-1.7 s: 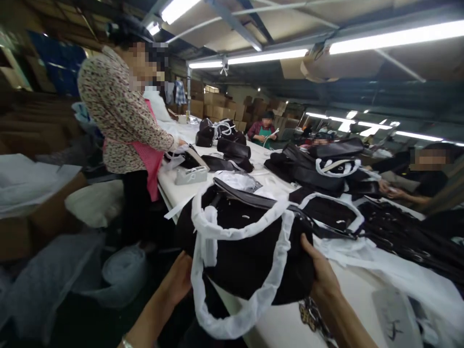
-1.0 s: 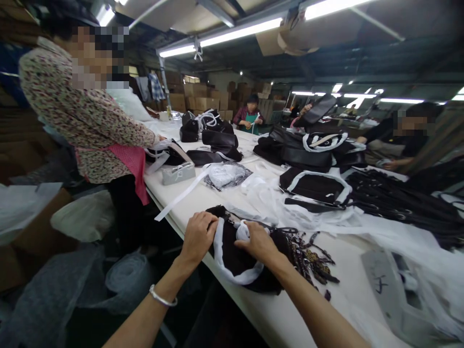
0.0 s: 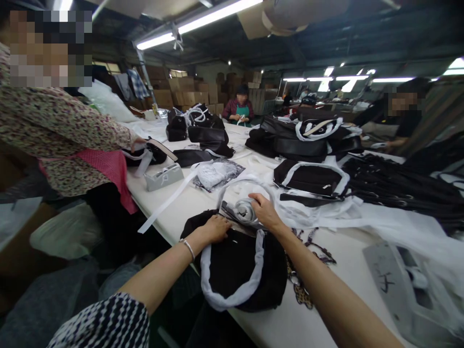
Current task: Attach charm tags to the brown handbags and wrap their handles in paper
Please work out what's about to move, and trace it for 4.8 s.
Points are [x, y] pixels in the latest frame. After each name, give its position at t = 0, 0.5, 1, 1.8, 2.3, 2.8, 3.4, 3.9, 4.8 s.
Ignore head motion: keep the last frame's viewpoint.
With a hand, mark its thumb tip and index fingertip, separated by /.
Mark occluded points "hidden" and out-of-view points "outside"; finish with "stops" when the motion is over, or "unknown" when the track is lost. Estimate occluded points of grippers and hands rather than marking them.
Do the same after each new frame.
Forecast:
dark brown handbag with paper-wrapped handles: [238, 261] [236, 261] [236, 260] [229, 277] [227, 288] [223, 292] [225, 293] [226, 294] [222, 307]
coiled strap wrapped in white paper: [245, 211] [243, 213] [248, 210] hidden hidden [235, 235] [229, 239] [243, 238] hidden
left hand: [226, 236]/[230, 230] [229, 232]/[231, 231] [231, 224]/[234, 223] [234, 222]/[233, 225] [224, 227]/[222, 226] [208, 234]/[209, 234] [200, 247]/[205, 250] [189, 260]/[194, 268] [218, 240]/[214, 241]
right hand: [254, 202]/[248, 195] [251, 204]/[246, 198] [257, 204]/[253, 197] [235, 223]/[236, 232] [237, 224]/[237, 239] [238, 222]/[241, 227] [232, 243]/[228, 228] [253, 228]/[250, 216] [227, 241]/[230, 242]

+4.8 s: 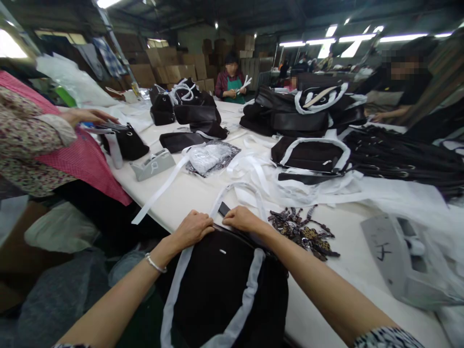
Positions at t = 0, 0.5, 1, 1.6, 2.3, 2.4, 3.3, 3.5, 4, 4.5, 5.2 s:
dark brown handbag with paper-wrapped handles: [223, 288] [229, 270] [228, 270] [227, 271] [219, 268] [218, 268] [212, 264] [216, 265] [216, 265] [216, 265] [234, 227]
thin white paper strip: hidden hidden hidden outside outside outside hidden hidden outside [435, 267] hidden
left hand: [214, 226]/[211, 227] [207, 211]/[206, 216] unknown
right hand: [224, 226]/[227, 227] [234, 227]/[239, 226] [291, 236]/[288, 232] [313, 286]/[309, 279] [315, 288]/[309, 282] [315, 288]/[308, 282] [371, 310]/[373, 298] [407, 317]/[408, 323] [439, 297]/[436, 305] [415, 273]/[411, 273] [322, 209]/[324, 212]

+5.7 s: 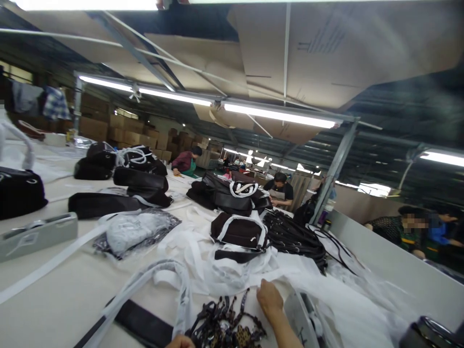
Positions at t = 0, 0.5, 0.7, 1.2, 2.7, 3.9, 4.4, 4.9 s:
right hand: [259, 281]/[258, 287] [352, 184]/[328, 190] [372, 222]/[357, 210] outside outside outside outside outside

